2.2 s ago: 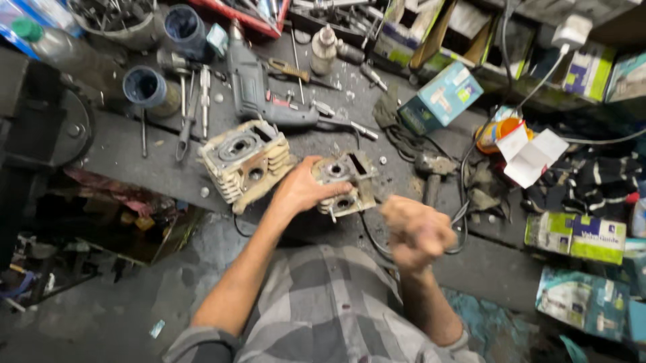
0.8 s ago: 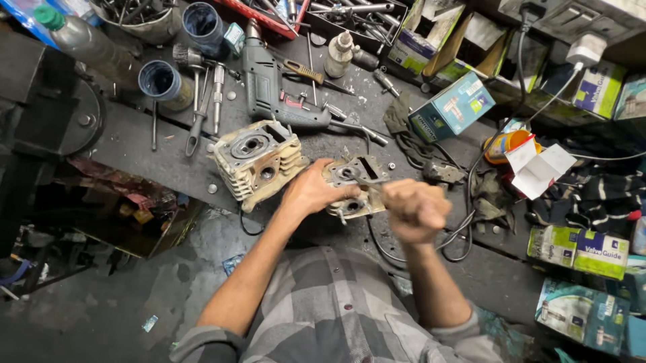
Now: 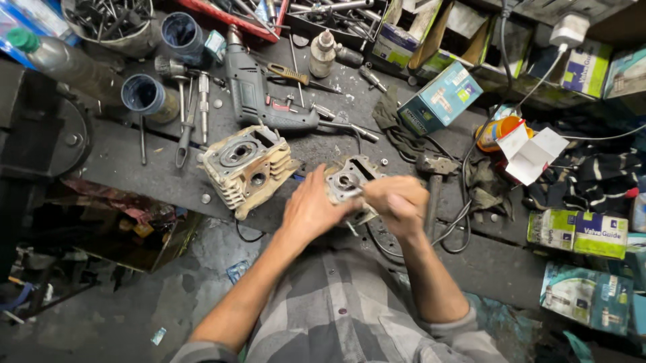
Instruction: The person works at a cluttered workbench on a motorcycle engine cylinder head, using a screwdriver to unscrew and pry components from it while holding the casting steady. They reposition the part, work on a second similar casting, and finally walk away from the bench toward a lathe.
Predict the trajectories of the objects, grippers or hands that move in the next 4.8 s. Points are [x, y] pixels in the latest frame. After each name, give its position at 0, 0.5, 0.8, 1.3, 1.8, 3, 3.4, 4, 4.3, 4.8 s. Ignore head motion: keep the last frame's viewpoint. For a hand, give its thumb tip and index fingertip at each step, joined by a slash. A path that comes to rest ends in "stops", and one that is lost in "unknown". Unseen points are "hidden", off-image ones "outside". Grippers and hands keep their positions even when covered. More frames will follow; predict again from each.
small dirty metal cylinder head: [352, 189] [362, 218] [357, 201] [346, 190] [351, 197] [357, 196] [348, 185] [351, 189] [353, 196] [342, 203]
long green-handled screwdriver: [363, 192] [469, 228] [457, 235] [359, 220] [357, 217] [388, 234] [377, 235] [420, 217] [417, 216] hidden
left hand: [357, 204]/[325, 162] [342, 252]/[380, 185] [348, 232]/[344, 162] [355, 216]/[319, 164] [360, 227]/[323, 169] [356, 228]/[328, 164] [358, 210]/[320, 159] [357, 218]/[324, 164] [357, 226]/[328, 167] [350, 226]/[324, 170]
right hand: [408, 194]/[400, 210] [565, 263]/[530, 273] [562, 287]/[521, 284] [388, 242]/[393, 255] [379, 222]/[385, 245] [435, 261]/[431, 269] [380, 289]/[401, 290] [477, 229]/[444, 242] [438, 224]/[435, 240] [378, 184]/[377, 211]

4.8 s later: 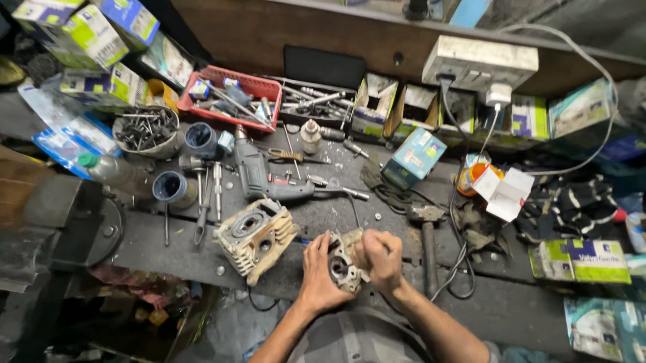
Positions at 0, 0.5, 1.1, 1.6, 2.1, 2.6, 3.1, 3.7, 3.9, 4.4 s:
small dirty metal cylinder head: [347, 260] [340, 244] [337, 243] [349, 263] [348, 255] [351, 258] [355, 258] [357, 246] [360, 252] [360, 257]
long green-handled screwdriver: hidden hidden hidden [445, 261] [423, 268] [422, 264] [420, 260] [398, 272] [390, 276] [369, 287]
left hand: [359, 284]/[326, 231] [349, 284]/[330, 222] [345, 272]/[323, 224] [359, 307]/[340, 246] [353, 287]/[331, 232] [350, 287]/[334, 236] [359, 287]/[334, 232] [356, 287]/[339, 229] [363, 286]/[355, 222] [362, 292]/[356, 231]
right hand: [372, 236]/[377, 262] [452, 242]/[454, 258] [311, 340]/[332, 331] [498, 260]/[494, 276] [485, 281]/[476, 293] [344, 303]/[372, 312] [481, 244]/[469, 264] [346, 307]/[374, 308] [365, 322]/[392, 321] [357, 362]/[375, 354]

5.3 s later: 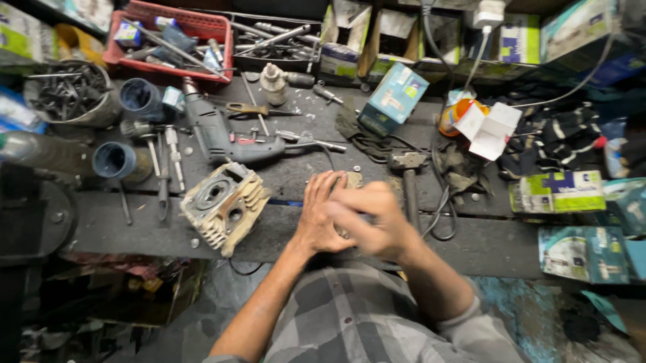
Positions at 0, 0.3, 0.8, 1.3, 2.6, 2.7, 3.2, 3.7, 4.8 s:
long green-handled screwdriver: [370, 203] [378, 187] [369, 187] [366, 148] hidden hidden [382, 182] [379, 166] [382, 186]
left hand: [357, 231]/[345, 175] [356, 233]/[346, 175] [357, 234]/[347, 175] [355, 230]/[332, 170] unknown
right hand: [337, 212]/[339, 213] [404, 142]/[407, 171] [396, 162]/[400, 185] [363, 65]/[364, 78] [466, 202]/[438, 207] [462, 198]/[433, 204] [429, 155]/[399, 168] [425, 122]/[402, 132] [419, 157]/[407, 183]

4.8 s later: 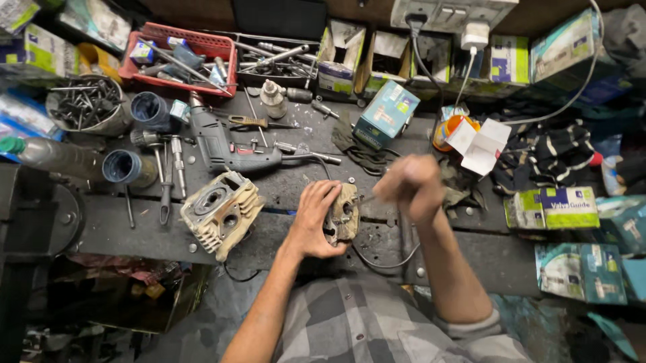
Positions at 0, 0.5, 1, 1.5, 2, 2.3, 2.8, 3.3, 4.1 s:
small dirty metal cylinder head: [341, 213] [342, 213] [341, 213] [339, 213] [344, 214] [345, 213] [346, 213] [346, 213] [331, 224]
long green-handled screwdriver: [373, 197] [391, 204] [369, 207] [362, 203] [392, 207] [364, 203] [386, 205] [386, 213] [356, 240]
left hand: [345, 240]/[339, 185] [343, 243]/[340, 187] [342, 242]/[339, 185] [339, 244]/[337, 187] [343, 242]/[345, 185] [347, 240]/[349, 185] [346, 245]/[348, 186] [346, 244]/[348, 184] [356, 252]/[335, 214]
right hand: [409, 170]/[399, 195] [443, 178]/[430, 203] [399, 195]/[403, 217] [376, 185]/[382, 207] [430, 191]/[432, 211] [368, 214]/[365, 224] [434, 192]/[432, 212] [414, 223]/[421, 236] [384, 220]/[369, 232]

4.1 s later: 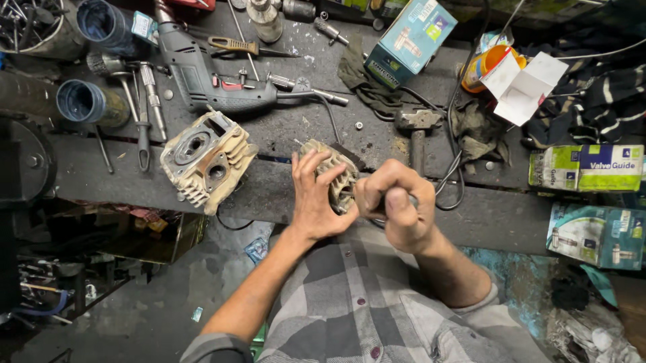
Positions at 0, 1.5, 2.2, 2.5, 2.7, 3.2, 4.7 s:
small dirty metal cylinder head: [333, 175] [341, 169] [326, 161] [331, 161] [331, 161] [321, 144] [323, 140]
long green-handled screwdriver: [361, 205] [412, 146] [407, 182] [398, 196] [402, 203] [387, 175] [363, 179]
left hand: [358, 205]/[338, 165] [365, 215]/[346, 149] [357, 188]/[309, 137] [365, 188]/[314, 139] [359, 181]/[313, 131] [347, 177]/[295, 115] [350, 170]/[295, 113]
right hand: [398, 185]/[377, 194] [499, 92]/[483, 85] [458, 180]/[464, 181] [447, 227]/[447, 223] [463, 245]/[443, 243] [453, 197]/[434, 209] [408, 222]/[400, 233]

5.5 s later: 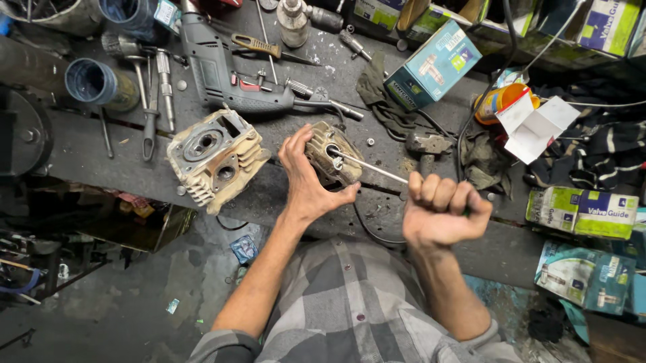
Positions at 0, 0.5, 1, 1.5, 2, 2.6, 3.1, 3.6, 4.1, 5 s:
small dirty metal cylinder head: [332, 154] [336, 172] [337, 169] [339, 169] [339, 169] [333, 171] [336, 173] [329, 178] [345, 182] [340, 174]
long green-handled screwdriver: [406, 182] [408, 146] [368, 175] [375, 175] [405, 149] [390, 202] [399, 191] [405, 165] [388, 170] [396, 174]
left hand: [355, 184]/[308, 132] [349, 203]/[318, 143] [346, 204]/[324, 140] [348, 203]/[329, 140] [347, 202]/[329, 141] [340, 205]/[322, 142] [339, 208]/[325, 146] [334, 213]/[319, 151] [341, 216]/[339, 152] [344, 210]/[337, 144]
right hand: [476, 191]/[454, 210] [477, 105]/[469, 136] [395, 199]/[426, 187] [434, 198]/[449, 170] [484, 123]/[477, 139] [433, 224]/[432, 239] [455, 217]/[453, 219] [475, 170]/[469, 167] [445, 187]/[455, 159] [457, 207]/[469, 179]

